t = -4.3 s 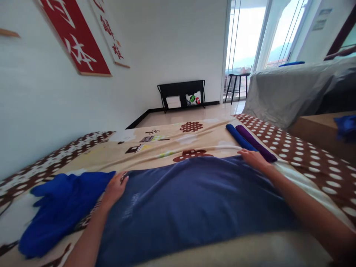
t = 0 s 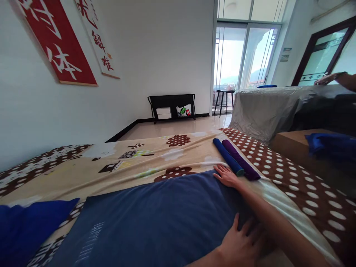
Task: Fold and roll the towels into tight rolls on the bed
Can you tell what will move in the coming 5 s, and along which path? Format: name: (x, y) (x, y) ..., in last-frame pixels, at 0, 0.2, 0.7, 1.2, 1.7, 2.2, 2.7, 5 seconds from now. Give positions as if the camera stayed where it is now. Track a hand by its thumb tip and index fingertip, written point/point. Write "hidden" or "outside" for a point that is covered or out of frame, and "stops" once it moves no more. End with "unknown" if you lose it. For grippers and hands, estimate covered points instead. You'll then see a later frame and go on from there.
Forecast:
slate blue towel: (161, 221) (160, 221) (161, 223) (160, 223) (159, 225) (162, 225) (165, 227) (173, 221)
left hand: outside/(269, 236) outside/(270, 241) outside/(284, 242) outside/(262, 243) outside/(255, 250) (206, 261)/(211, 238) outside/(199, 249) (174, 177)/(173, 175)
right hand: (213, 175)/(214, 168) (211, 174)/(213, 166) (213, 173)/(215, 166) (205, 180)/(203, 171) (189, 191)/(185, 180) (177, 192)/(175, 181) (159, 201)/(157, 190) unknown

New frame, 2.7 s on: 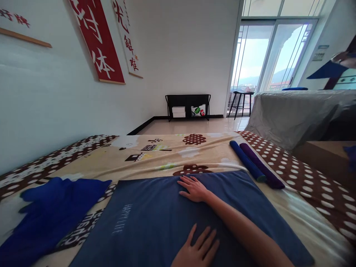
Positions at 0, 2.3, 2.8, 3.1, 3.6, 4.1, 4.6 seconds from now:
slate blue towel: (186, 217) (191, 214) (190, 196) (199, 122) (195, 174) (197, 131) (204, 222)
left hand: (213, 262)/(220, 243) (192, 172)/(190, 171) (185, 143)/(182, 148) (120, 58)/(125, 72) (141, 111)/(136, 113) (143, 128)/(140, 127) outside

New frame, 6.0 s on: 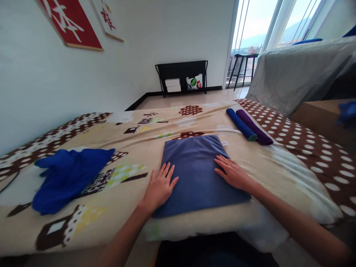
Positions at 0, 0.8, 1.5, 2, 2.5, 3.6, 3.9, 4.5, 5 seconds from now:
left hand: (178, 176)/(176, 164) (178, 145)/(177, 140) (178, 147)/(175, 140) (165, 207)/(170, 189) (165, 218)/(175, 202) (154, 209)/(154, 203) (152, 214)/(159, 209) (161, 218)/(168, 211) (187, 229)/(199, 212)
right hand: (214, 169)/(212, 159) (204, 142)/(205, 137) (206, 143)/(207, 136) (228, 198)/(222, 179) (245, 205)/(234, 196) (248, 193)/(243, 190) (250, 196)/(241, 193) (246, 202)/(242, 195) (247, 202)/(243, 195)

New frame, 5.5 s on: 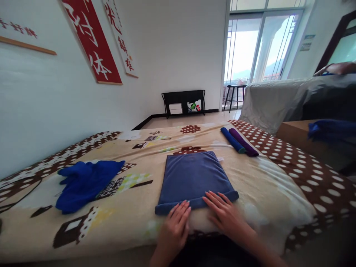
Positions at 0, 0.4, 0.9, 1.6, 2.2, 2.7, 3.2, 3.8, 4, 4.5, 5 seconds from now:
left hand: (183, 221)/(191, 207) (159, 218)/(164, 208) (156, 213)/(158, 208) (173, 218)/(178, 204) (159, 212)/(167, 204) (189, 202)/(197, 194) (193, 203)/(198, 193) (192, 197)/(194, 188) (179, 194)/(178, 186) (180, 196)/(179, 186) (181, 197)/(181, 187)
right hand: (213, 215)/(205, 198) (237, 205)/(231, 195) (239, 198)/(237, 200) (225, 206)/(216, 197) (232, 196)/(225, 195) (207, 201)/(199, 194) (205, 206)/(201, 193) (203, 195)/(202, 188) (217, 188)/(217, 181) stops

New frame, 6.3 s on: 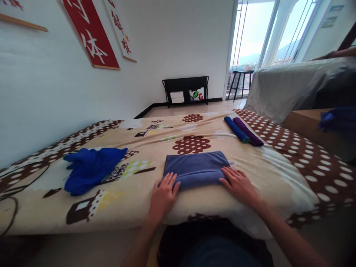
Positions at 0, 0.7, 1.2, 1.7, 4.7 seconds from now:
slate blue towel: (197, 170) (197, 170) (194, 167) (197, 165) (239, 120)
left hand: (180, 185)/(180, 176) (168, 190)/(174, 179) (181, 174)/(186, 165) (171, 179)/(176, 169) unknown
right hand: (220, 182)/(218, 170) (224, 180)/(216, 172) (211, 172)/(202, 164) (230, 172)/(221, 165) (244, 93)/(247, 92)

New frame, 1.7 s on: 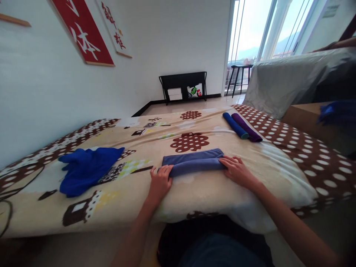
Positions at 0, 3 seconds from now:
slate blue towel: (195, 163) (237, 116)
right hand: (228, 169)/(219, 162) (242, 87)/(245, 86)

